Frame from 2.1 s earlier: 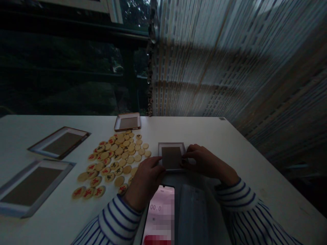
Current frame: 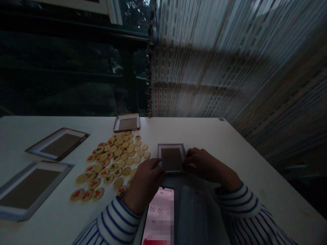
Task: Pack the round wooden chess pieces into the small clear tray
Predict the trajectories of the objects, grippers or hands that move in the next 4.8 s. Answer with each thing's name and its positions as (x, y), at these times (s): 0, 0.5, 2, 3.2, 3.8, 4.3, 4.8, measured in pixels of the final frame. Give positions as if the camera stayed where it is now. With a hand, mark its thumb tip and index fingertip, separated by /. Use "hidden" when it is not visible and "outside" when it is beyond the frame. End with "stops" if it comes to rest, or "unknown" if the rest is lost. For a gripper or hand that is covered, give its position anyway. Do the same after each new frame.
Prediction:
right hand: (186, 168)/(183, 169) (184, 167)/(181, 166) (186, 166)/(185, 168) (187, 167)/(184, 168) (182, 167)/(182, 169) (183, 167)/(182, 170) (189, 167)/(186, 158)

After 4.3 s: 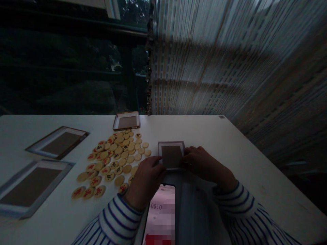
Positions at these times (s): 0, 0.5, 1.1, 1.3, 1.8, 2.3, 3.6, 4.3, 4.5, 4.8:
left hand: (164, 171)/(167, 169) (163, 171)/(166, 169) (163, 170)/(166, 159) (163, 170)/(166, 159) (162, 170)/(165, 160) (162, 170)/(165, 161) (163, 170)/(166, 161) (160, 165)/(159, 153) (151, 158)/(150, 149) (136, 153)/(135, 147)
right hand: (183, 165)/(182, 167) (189, 164)/(186, 156) (189, 167)/(183, 156) (188, 166)/(183, 157) (187, 166)/(181, 160) (188, 168)/(183, 166) (188, 165)/(181, 159) (190, 161)/(187, 152) (194, 150)/(191, 149) (195, 150)/(191, 150)

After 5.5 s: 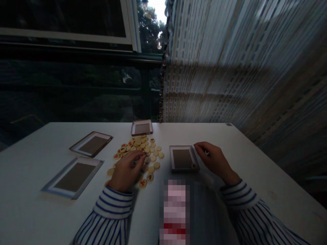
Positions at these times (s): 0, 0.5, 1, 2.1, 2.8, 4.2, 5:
round wooden chess piece with black character: (150, 178) (150, 178) (150, 178) (149, 178) (149, 177) (152, 168) (162, 163)
left hand: (144, 158)/(145, 155) (147, 163)/(147, 161) (151, 177)/(151, 170) (151, 180)/(149, 174) (151, 180)/(149, 174) (152, 172)/(152, 165) (163, 167)/(163, 160)
right hand: (197, 148)/(194, 147) (173, 158)/(171, 159) (170, 171)/(170, 172) (169, 172)/(169, 174) (169, 172)/(167, 173) (173, 168)/(171, 169) (191, 157)/(188, 157)

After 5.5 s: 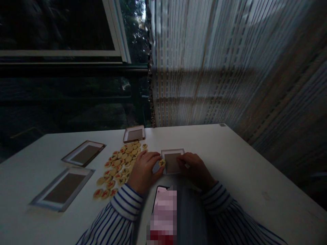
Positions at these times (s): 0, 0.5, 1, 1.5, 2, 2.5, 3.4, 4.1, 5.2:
round wooden chess piece with black character: (162, 163) (169, 163) (172, 164) stops
left hand: (162, 166)/(163, 159) (169, 166)/(170, 160) (170, 168)/(171, 162) (171, 170)/(171, 164) (171, 169)/(171, 165) (171, 167)/(171, 164) (171, 168)/(171, 162) (170, 166)/(172, 163) (170, 164)/(171, 162)
right hand: (180, 161)/(177, 161) (180, 162)/(177, 162) (176, 164)/(175, 164) stops

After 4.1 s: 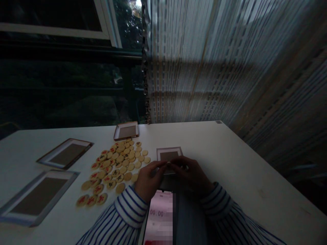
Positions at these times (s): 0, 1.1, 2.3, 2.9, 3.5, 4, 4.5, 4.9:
round wooden chess piece with black character: (168, 164) (168, 163) (177, 159) (177, 163) (175, 166) (175, 166) (175, 166) (175, 168)
left hand: (166, 167)/(169, 163) (167, 165)/(167, 162) (161, 166)/(162, 161) (158, 167)/(161, 161) stops
right hand: (172, 166)/(170, 166) (173, 165)/(170, 164) (179, 165)/(177, 158) (179, 167)/(178, 162) (177, 169)/(176, 163) stops

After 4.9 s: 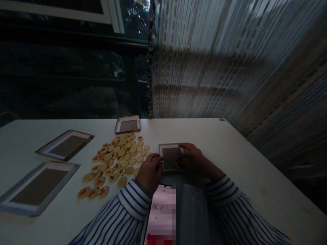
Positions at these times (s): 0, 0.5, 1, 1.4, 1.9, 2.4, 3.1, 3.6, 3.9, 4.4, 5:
left hand: (160, 163)/(164, 158) (160, 163)/(164, 158) (160, 163)/(164, 158) (160, 163)/(164, 158) (160, 163)/(164, 158) (160, 163)/(164, 158) (173, 172)/(178, 165) stops
right hand: (180, 163)/(177, 160) (180, 165)/(177, 162) (180, 166)/(178, 163) (180, 166)/(177, 163) (180, 165)/(178, 162) (180, 165)/(177, 163) (187, 163)/(185, 161) stops

